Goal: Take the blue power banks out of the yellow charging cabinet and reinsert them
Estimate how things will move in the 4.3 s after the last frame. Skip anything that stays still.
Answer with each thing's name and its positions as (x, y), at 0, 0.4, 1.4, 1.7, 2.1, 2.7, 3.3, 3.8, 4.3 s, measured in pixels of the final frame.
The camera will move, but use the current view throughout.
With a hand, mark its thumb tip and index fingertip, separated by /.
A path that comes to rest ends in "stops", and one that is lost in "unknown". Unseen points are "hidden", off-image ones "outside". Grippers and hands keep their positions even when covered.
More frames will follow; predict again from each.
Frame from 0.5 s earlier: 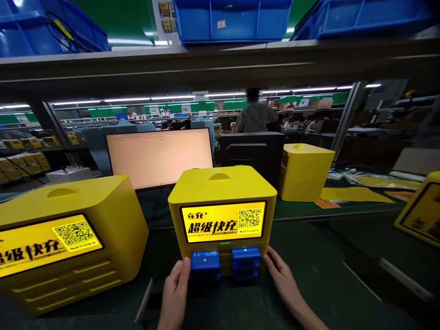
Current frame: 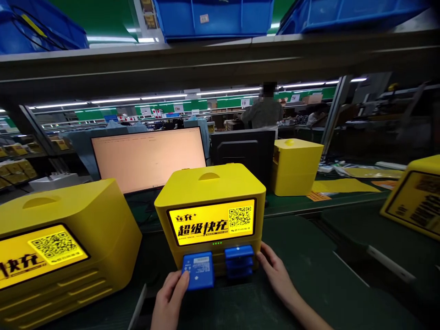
blue power bank: hidden hidden hidden (192, 296) (194, 297) (196, 297) outside outside outside
blue power bank: (240, 272) (240, 272) (240, 272) (240, 272) (240, 272) (240, 272) (251, 275) (186, 309) outside
left hand: (188, 273)/(190, 282) (184, 271)/(190, 269) (176, 266)/(190, 272) (194, 285)/(190, 281) (194, 282)/(195, 279) (195, 284)/(194, 284) unknown
right hand: (258, 252)/(254, 241) (258, 252)/(255, 240) (258, 252)/(254, 241) (259, 251)/(254, 240) (258, 251)/(255, 239) (259, 252)/(255, 241) (268, 267)/(266, 260) unknown

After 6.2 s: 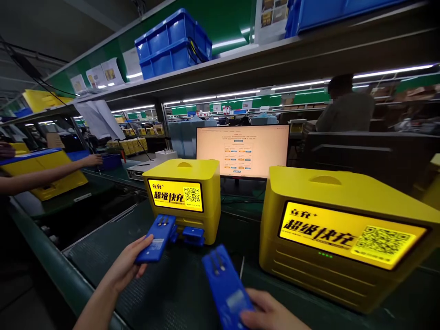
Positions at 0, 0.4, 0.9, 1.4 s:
blue power bank: (157, 238) (159, 227) stops
blue power bank: (227, 289) (181, 248) (192, 223) (193, 219)
left hand: (154, 234)/(157, 241) (145, 239)/(145, 229) (170, 241)/(167, 238) (225, 246)/(223, 242)
right hand: (223, 305)/(216, 299) (174, 255)/(175, 257) (204, 234)/(208, 227) (389, 318)/(375, 313)

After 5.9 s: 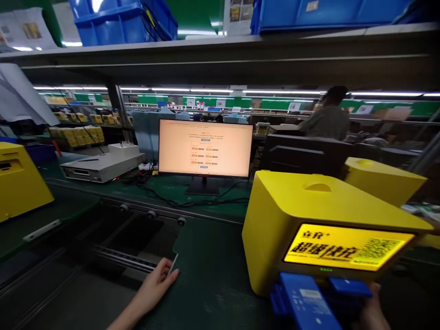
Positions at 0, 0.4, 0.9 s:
blue power bank: (309, 302) (309, 302) (298, 265)
yellow charging cabinet: (327, 238) (294, 229) (287, 224)
dark green conveyor pallet: (258, 289) (306, 315) (306, 315)
left hand: (179, 267)/(177, 273) (223, 287)/(213, 254) (249, 257)/(230, 234)
right hand: (369, 281)/(345, 268) (338, 274)/(317, 262) (331, 272)/(313, 260)

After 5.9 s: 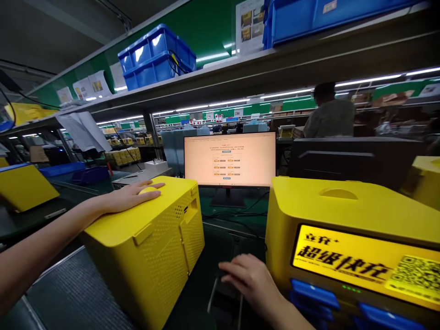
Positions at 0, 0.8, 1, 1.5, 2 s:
yellow charging cabinet: (146, 247) (150, 240) (154, 237) (176, 216) (169, 210)
black power cable: hidden (197, 216) (201, 205) hidden hidden
left hand: (155, 187)/(156, 182) (165, 191)/(169, 185) (166, 183)/(158, 183) (170, 186)/(165, 191) (229, 301)/(232, 272)
right hand: (224, 276)/(219, 266) (196, 216)/(196, 216) (206, 220)/(200, 210) outside/(269, 327) (398, 320)/(374, 301)

